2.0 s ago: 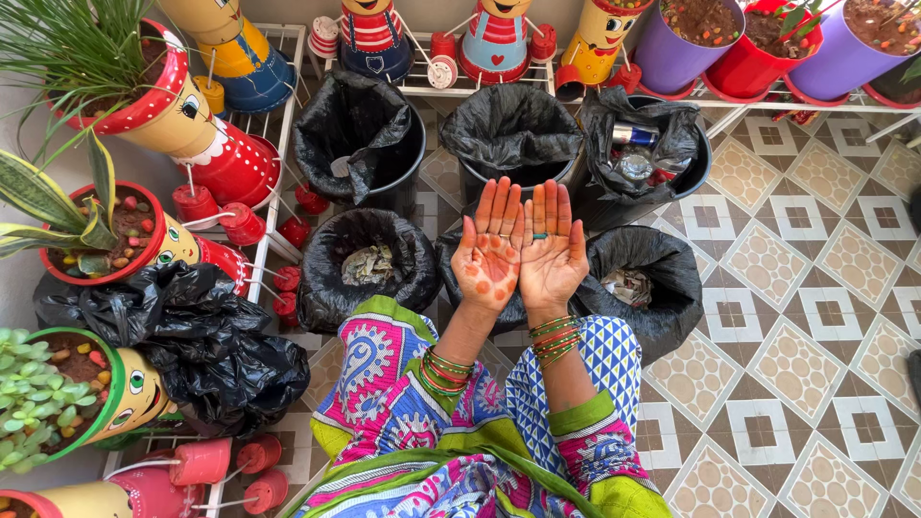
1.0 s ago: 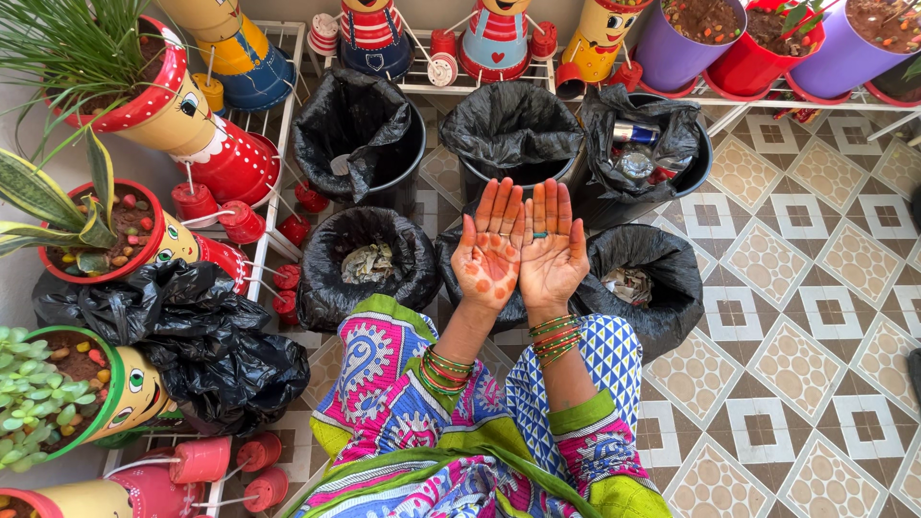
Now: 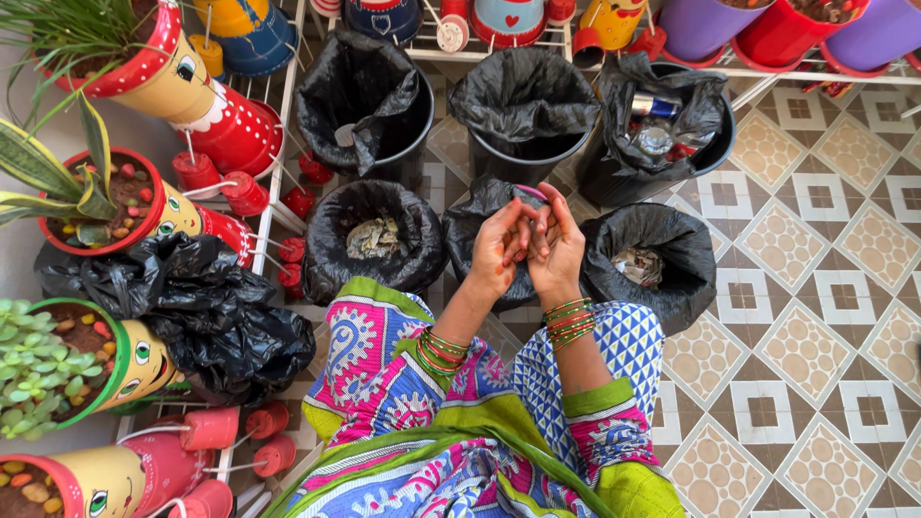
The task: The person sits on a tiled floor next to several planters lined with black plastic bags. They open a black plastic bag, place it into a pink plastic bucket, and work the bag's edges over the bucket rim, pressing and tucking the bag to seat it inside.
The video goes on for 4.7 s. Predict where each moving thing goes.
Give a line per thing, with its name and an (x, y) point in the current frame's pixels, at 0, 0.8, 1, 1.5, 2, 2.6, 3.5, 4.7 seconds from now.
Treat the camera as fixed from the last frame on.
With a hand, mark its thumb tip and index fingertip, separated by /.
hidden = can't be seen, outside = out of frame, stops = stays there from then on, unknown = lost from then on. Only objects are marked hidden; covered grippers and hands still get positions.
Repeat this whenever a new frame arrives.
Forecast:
black plastic bin liner: (501, 242) (501, 242) (501, 242) (501, 242) (513, 229) (514, 232) (519, 243) (526, 231)
left hand: (507, 201)/(530, 217) (506, 212)/(511, 225) (490, 223)/(495, 235) (476, 265)/(471, 270) (476, 279)/(467, 281) (477, 289)/(466, 289) (488, 266)/(482, 268) (503, 263)/(493, 274)
right hand: (563, 202)/(544, 189) (600, 218)/(590, 215) (610, 218)/(601, 214) (586, 257)/(584, 253) (561, 267)/(564, 250) (567, 263)/(573, 254) (567, 262)/(579, 246) (564, 270)/(567, 270)

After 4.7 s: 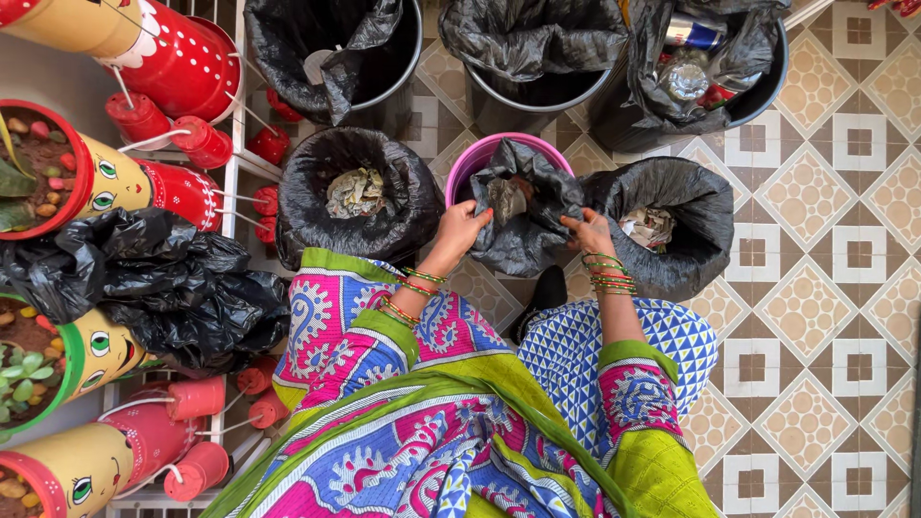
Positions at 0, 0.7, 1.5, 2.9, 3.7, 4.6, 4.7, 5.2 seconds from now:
black plastic bin liner: (521, 206) (525, 206) (521, 202) (537, 194) (533, 200) (515, 212) stops
left hand: (493, 210)/(481, 220) (481, 198)/(466, 195) (450, 187)/(444, 184) (413, 166)/(409, 158) (426, 166)/(419, 162) (493, 211)/(486, 181) (498, 222)/(502, 186) (483, 205)/(483, 199)
right hand: (561, 216)/(564, 214) (590, 190)/(606, 184) (596, 190)/(602, 178) (678, 187)/(679, 182) (678, 172)/(681, 172) (532, 204)/(528, 194) (531, 203)/(529, 195) (513, 225)/(519, 211)

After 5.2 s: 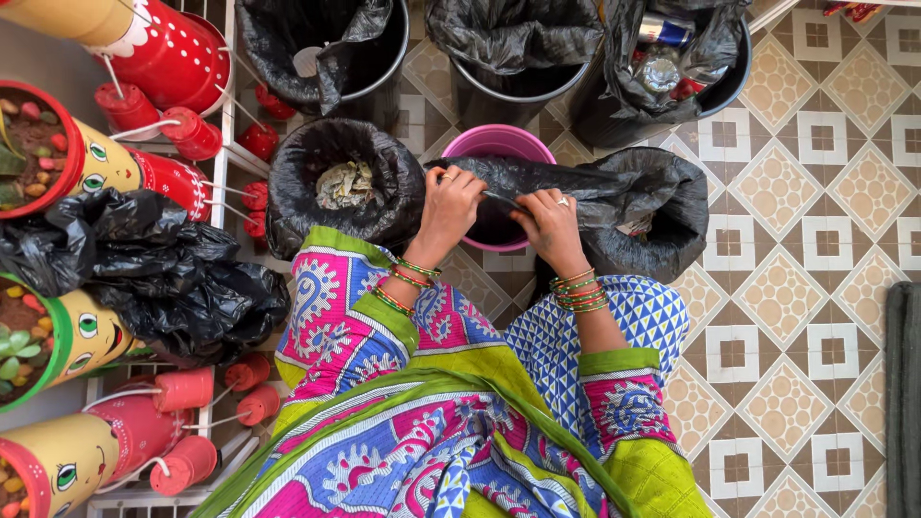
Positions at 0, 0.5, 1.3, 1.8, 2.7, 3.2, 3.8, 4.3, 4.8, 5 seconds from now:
left hand: (483, 196)/(484, 190) (503, 199)/(500, 197) (497, 203)/(496, 197) (502, 214)/(504, 207) (499, 210)/(505, 203) (503, 204)/(501, 198) (507, 217)/(510, 204) (501, 207)/(500, 202) stops

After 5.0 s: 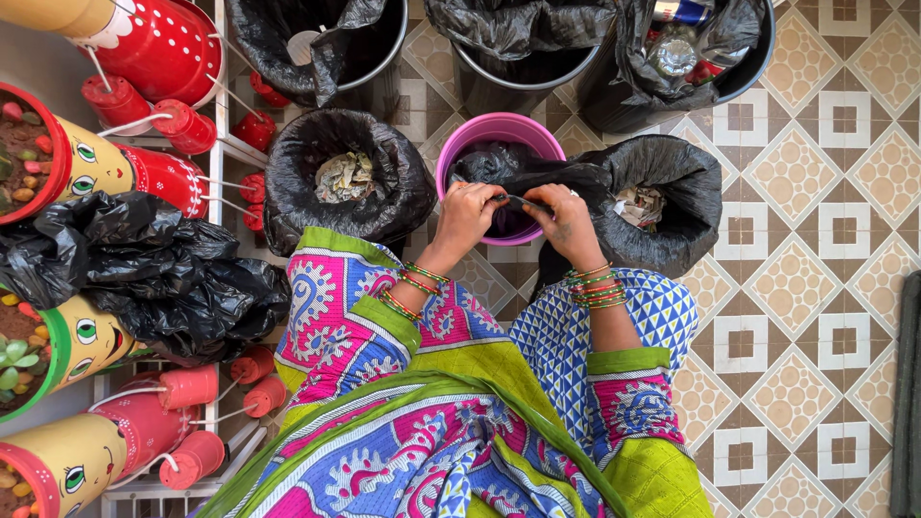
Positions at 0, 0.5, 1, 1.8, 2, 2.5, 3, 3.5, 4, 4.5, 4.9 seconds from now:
black plastic bin liner: (518, 178) (516, 172) (510, 174) (507, 173) (507, 173) (508, 176) (521, 171) (516, 174) (511, 170) (521, 178) (528, 202)
left hand: (501, 200)/(502, 195) (512, 207)/(509, 198) (508, 203)/(508, 194) (510, 203)/(509, 194) (514, 210)/(512, 194) (502, 202)/(504, 194) (519, 196)/(521, 187) (517, 202)/(519, 189) (525, 215)/(523, 195) (521, 233)/(535, 230) (505, 261)/(518, 260)
right hand: (525, 210)/(526, 197) (521, 197)/(524, 184) (524, 204)/(523, 194) (524, 206)/(525, 194) (524, 204)/(524, 194) (525, 209)/(528, 195) (537, 198)/(540, 187) (536, 208)/(530, 191) (533, 204)/(534, 188) (530, 226)/(522, 213) (566, 197)/(588, 149)

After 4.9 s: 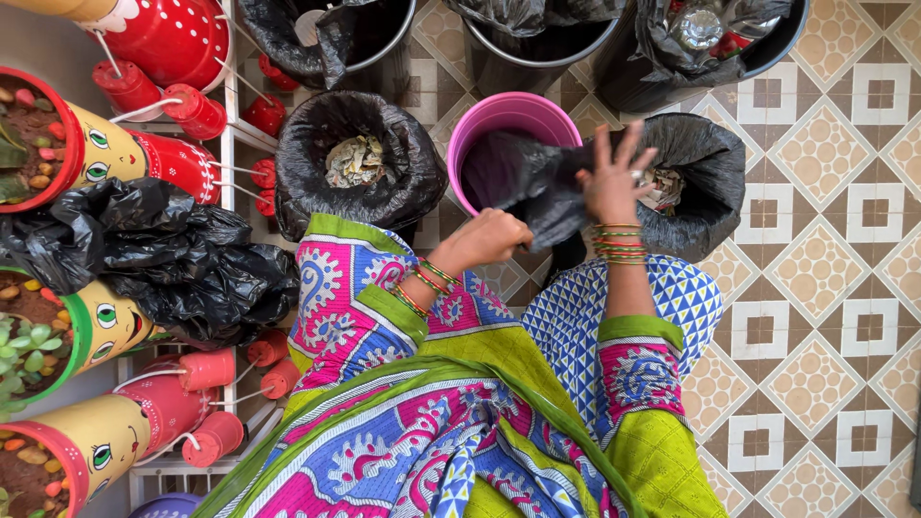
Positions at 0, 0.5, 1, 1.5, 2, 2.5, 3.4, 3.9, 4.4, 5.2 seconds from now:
left hand: (512, 245)/(525, 244) (504, 233)/(516, 232) (471, 178)/(483, 175) (488, 179)/(498, 177) (491, 179)/(498, 175) (500, 187)/(510, 173) (507, 180)/(506, 171) stops
right hand: (576, 179)/(599, 128) (563, 194)/(551, 164) (636, 131)/(637, 128) (556, 160)/(574, 136) (524, 190)/(525, 174) (523, 189)/(525, 175) (511, 189)/(519, 172) (519, 186)/(523, 175) stops

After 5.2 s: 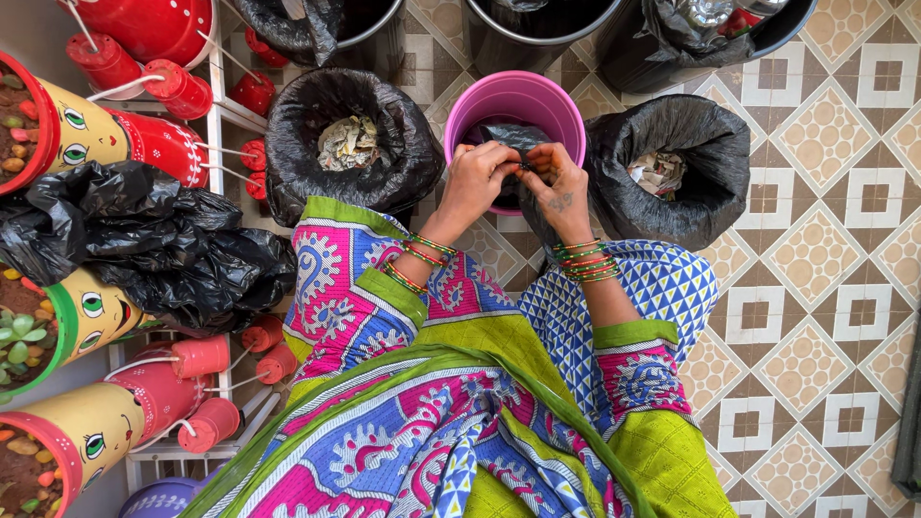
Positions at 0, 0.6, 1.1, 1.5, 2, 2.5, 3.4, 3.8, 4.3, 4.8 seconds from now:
left hand: (516, 165)/(515, 159) (512, 155)/(511, 149) (510, 158)/(510, 149) (504, 152)/(504, 145) (521, 177)/(515, 159) (505, 153)/(502, 151) (477, 152)/(487, 156) (489, 163)/(504, 155) (463, 143)/(479, 127) (494, 161)/(514, 143)
right hand: (522, 171)/(531, 156) (520, 171)/(530, 164) (520, 178)/(527, 160) (524, 174)/(536, 168) (527, 167)/(535, 164) (522, 173)/(538, 165) (560, 171)/(554, 155) (507, 188)/(517, 162) (535, 245)/(523, 204) (510, 197)/(514, 176)

